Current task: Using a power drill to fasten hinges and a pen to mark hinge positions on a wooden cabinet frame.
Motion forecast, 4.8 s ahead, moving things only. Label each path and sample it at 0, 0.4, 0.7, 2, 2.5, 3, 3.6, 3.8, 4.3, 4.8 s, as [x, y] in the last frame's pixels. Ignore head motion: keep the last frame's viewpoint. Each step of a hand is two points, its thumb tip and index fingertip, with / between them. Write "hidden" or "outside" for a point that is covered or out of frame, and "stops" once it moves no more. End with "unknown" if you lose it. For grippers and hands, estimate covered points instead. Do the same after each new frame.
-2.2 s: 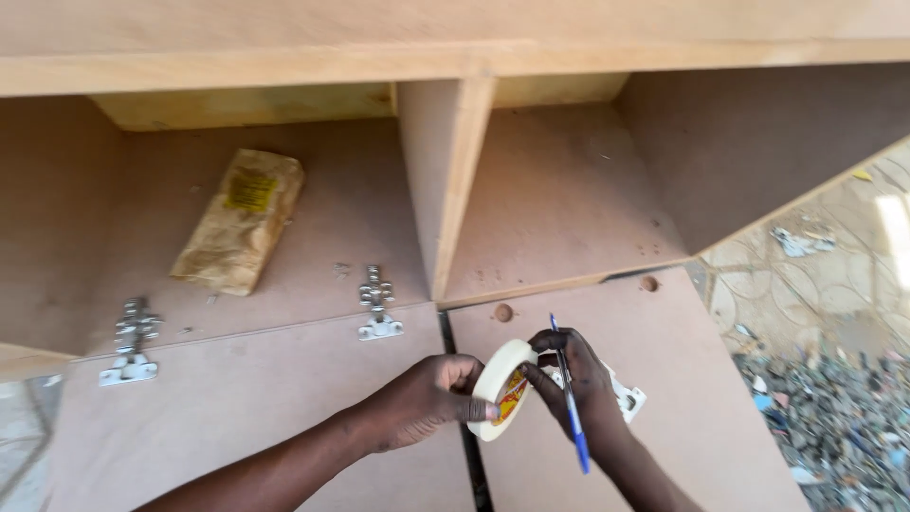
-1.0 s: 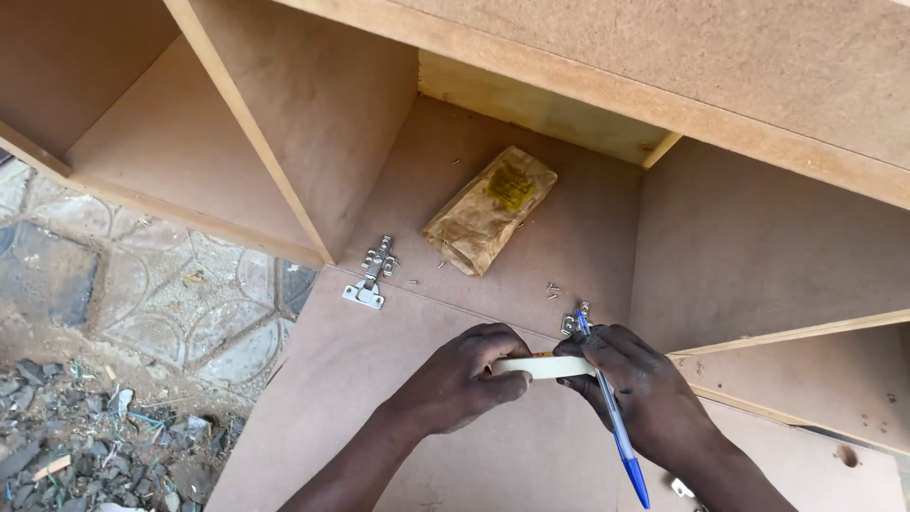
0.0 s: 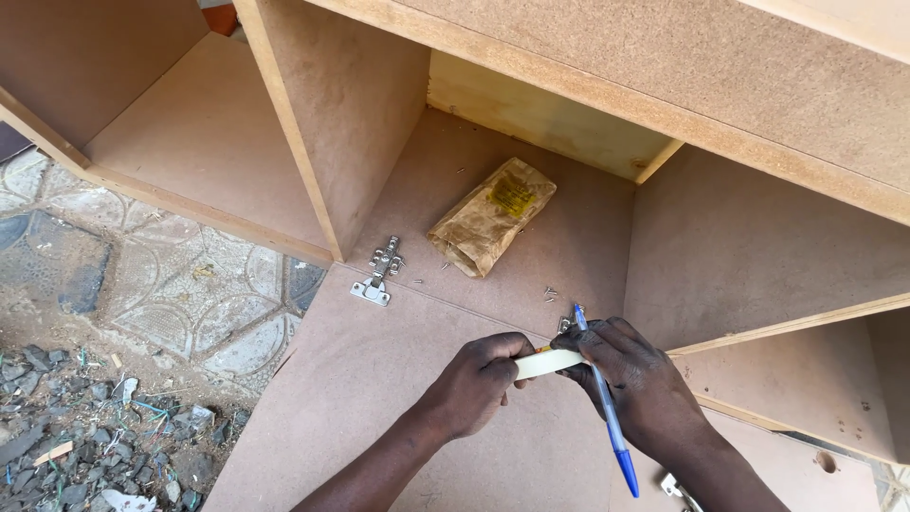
roll of masking tape: [547, 363] [542, 367] [499, 348] [469, 333] [466, 328] [464, 313] [469, 316] [468, 319] [488, 338] [432, 331]
blue ballpoint pen: [607, 402] [623, 391] [610, 398] [587, 393] [579, 410] [582, 404] [574, 403] [571, 402] [554, 401] [625, 361]
left hand: [505, 372]/[527, 382] [510, 391]/[539, 369] [520, 396]/[514, 345] [524, 379]/[505, 323] [523, 379]/[508, 322] [522, 381]/[510, 317] [518, 364]/[519, 319] [521, 364]/[518, 317] [512, 357]/[520, 333] [470, 359]/[475, 332]
right hand: [568, 380]/[570, 353] [570, 375]/[566, 344] [567, 352]/[566, 335] [522, 384]/[547, 329] [540, 368]/[548, 354] [528, 373]/[539, 350] [545, 359]/[549, 349] [542, 359]/[546, 342] [534, 366]/[539, 355] [562, 326]/[554, 319]

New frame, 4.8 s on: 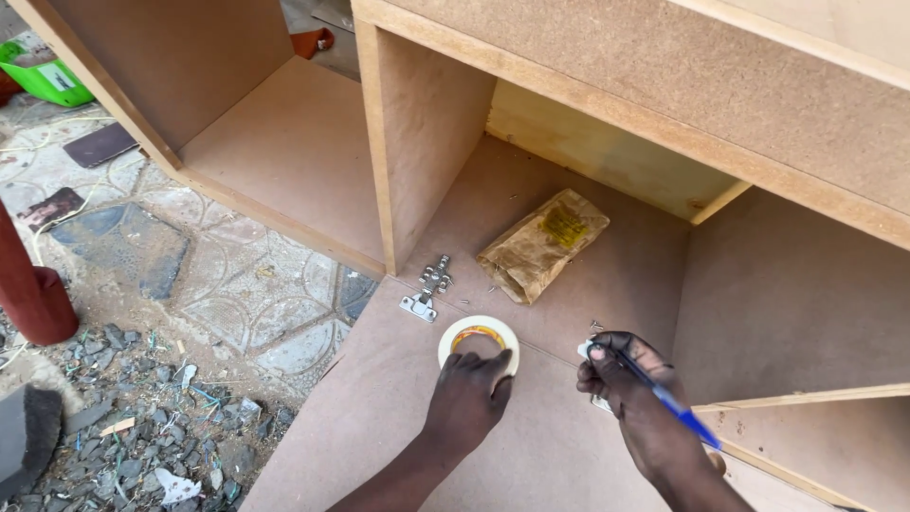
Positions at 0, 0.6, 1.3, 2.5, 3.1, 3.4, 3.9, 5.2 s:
roll of masking tape: [478, 350] [475, 370] stops
blue ballpoint pen: [664, 397] [645, 400] [642, 396] [639, 402] [632, 418] [621, 420] [629, 413] [627, 415]
metal cabinet hinge: [429, 287] [443, 270] [440, 270] [558, 369] [562, 368] [555, 371] [566, 363] [562, 361]
small piece of masking tape: [584, 348] [571, 363] [571, 365] [563, 360] [571, 375] [576, 371] [584, 365] [580, 364]
left hand: [502, 381]/[509, 355] [442, 287]/[428, 281] [435, 284]/[425, 274] [557, 383]/[554, 356] [561, 394]/[563, 350] [561, 397]/[570, 353] [566, 392]/[568, 351] [568, 383]/[558, 360]
right hand: [599, 355]/[591, 348] [581, 371]/[578, 364] [584, 372]/[580, 367] [574, 367]/[570, 355] [586, 382]/[580, 372] [581, 386]/[580, 370] [585, 382]/[599, 365] [579, 380]/[591, 375]

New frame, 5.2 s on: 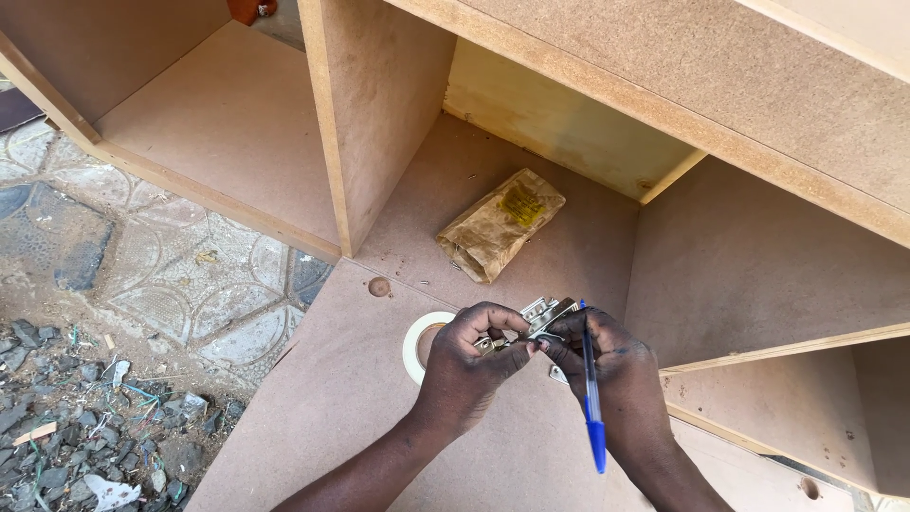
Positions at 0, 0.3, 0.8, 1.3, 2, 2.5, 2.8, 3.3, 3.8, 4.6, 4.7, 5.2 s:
blue ballpoint pen: [591, 385] [617, 360] [640, 371] [640, 371] [650, 374] [656, 382] [656, 377] [611, 389] [705, 369] [712, 389] [709, 389] [717, 379]
metal cabinet hinge: [529, 327] [535, 323] [551, 342] [550, 345] [555, 350] [554, 351] [556, 349] [539, 343] [548, 336] stops
left hand: [535, 356]/[525, 334] [525, 347]/[517, 327] [546, 348]/[547, 357] [546, 344]/[541, 358] [554, 356]/[547, 366] [543, 335]/[541, 364] [556, 355]/[548, 366] [532, 357]/[543, 355] [538, 352]/[553, 338] [544, 363]/[558, 338] stops
right hand: [545, 353]/[557, 347] [551, 344]/[574, 311] [568, 328]/[558, 332] [567, 325]/[554, 332] [568, 326]/[562, 345] [571, 326]/[559, 341] [572, 323]/[563, 343] [552, 358]/[552, 341] [649, 309]/[640, 268] [571, 365]/[576, 356] [572, 363]/[574, 353] [575, 358]/[581, 357]

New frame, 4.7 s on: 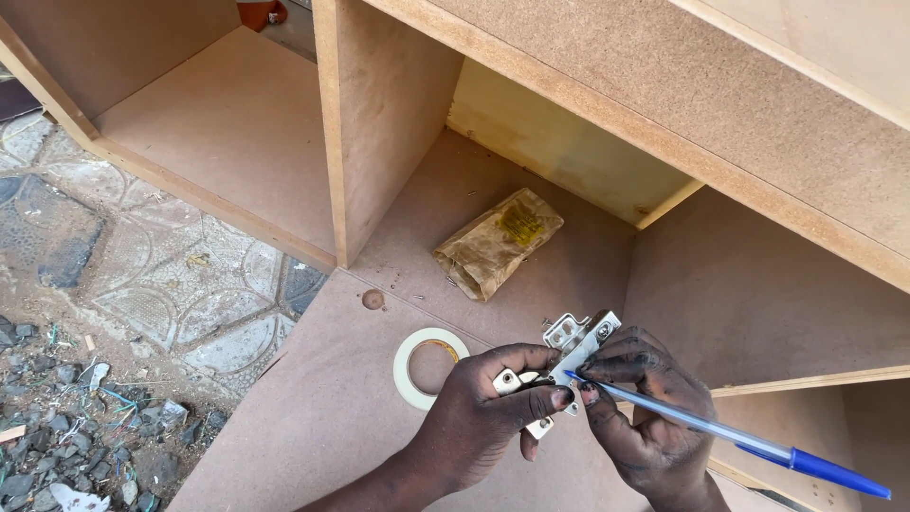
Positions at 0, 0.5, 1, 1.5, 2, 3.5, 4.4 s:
blue ballpoint pen: [725, 432] [733, 423] [736, 426] [745, 436] [733, 422] [735, 418] [551, 462]
metal cabinet hinge: [563, 366] [564, 365] [565, 365] [565, 365] [567, 366] [563, 358] [515, 438]
small piece of masking tape: [574, 360] [575, 361] [575, 361] [576, 361] [578, 360] [577, 354] [528, 434]
left hand: [560, 395]/[570, 371] [560, 396]/[569, 370] [561, 395]/[569, 369] [562, 397]/[569, 369] [560, 393]/[568, 369] [555, 387]/[559, 359] [492, 400]/[486, 397]
right hand: [585, 397]/[589, 388] [590, 394]/[595, 393] [589, 397]/[595, 392] [599, 404]/[596, 390] [593, 402]/[595, 395] [619, 368]/[610, 352] [532, 447]/[524, 426]

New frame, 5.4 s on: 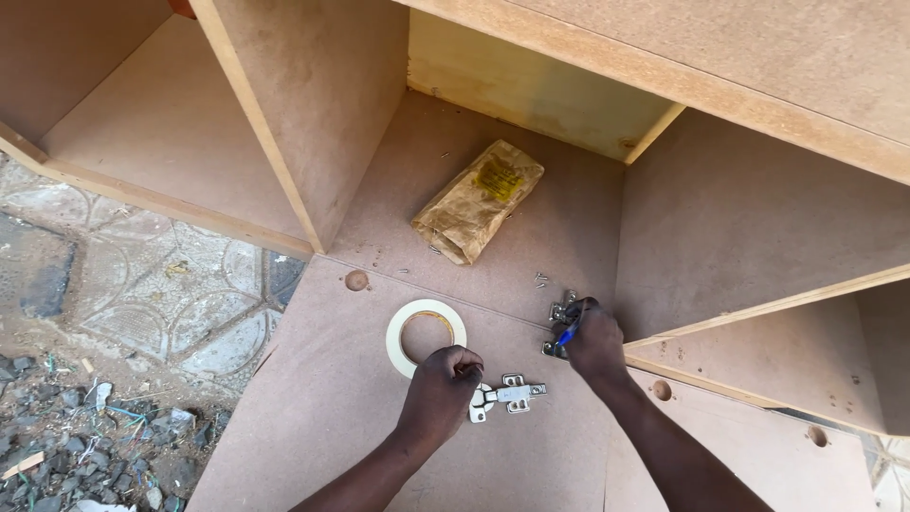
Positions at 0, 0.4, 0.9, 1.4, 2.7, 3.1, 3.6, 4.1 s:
roll of masking tape: [425, 338] [425, 338] [425, 338] [425, 338] [443, 325] [455, 318] [464, 315] [448, 318]
blue ballpoint pen: [570, 331] [561, 322] [575, 332] [483, 336] [490, 312] [499, 306] [509, 288] [499, 302]
metal cabinet hinge: [563, 324] [535, 328] [440, 357] [364, 321] [259, 362] stops
left hand: [474, 373]/[481, 374] [496, 380]/[485, 356] [445, 363]/[450, 355] [355, 302]/[377, 314] [423, 326]/[426, 333] [450, 333]/[451, 383] [465, 362]/[466, 354] [403, 302]/[420, 302]
right hand: [563, 329]/[574, 319] [542, 329]/[541, 321] [542, 305]/[529, 316] [502, 352]/[494, 345] [475, 364]/[466, 342] [477, 345]/[465, 329] [484, 316]/[466, 306] [493, 326]/[471, 333]

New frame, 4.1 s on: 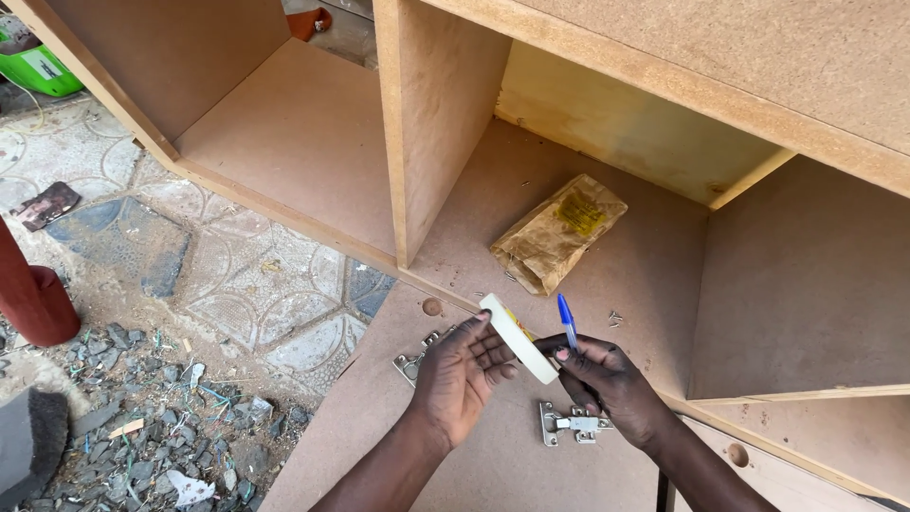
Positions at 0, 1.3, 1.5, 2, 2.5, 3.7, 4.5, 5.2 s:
roll of masking tape: [519, 340] [538, 350] [546, 356] [544, 361] [556, 362] [556, 362] [549, 358] [544, 363]
blue ballpoint pen: [570, 330] [589, 341] [596, 341] [583, 345] [604, 323] [591, 326] [586, 323] [584, 321]
left hand: [480, 319]/[494, 321] [479, 340]/[480, 300] [497, 352]/[520, 331] [528, 392]/[519, 367] [510, 375]/[534, 365] [519, 371]/[532, 394] [512, 376]/[530, 385] [514, 368]/[532, 385]
right hand: [563, 353]/[538, 358] [576, 367]/[559, 351] [594, 373]/[566, 353] [576, 373]/[557, 356] [598, 359]/[571, 351] [572, 356]/[562, 350] [566, 349]/[562, 347] [568, 347]/[561, 342]

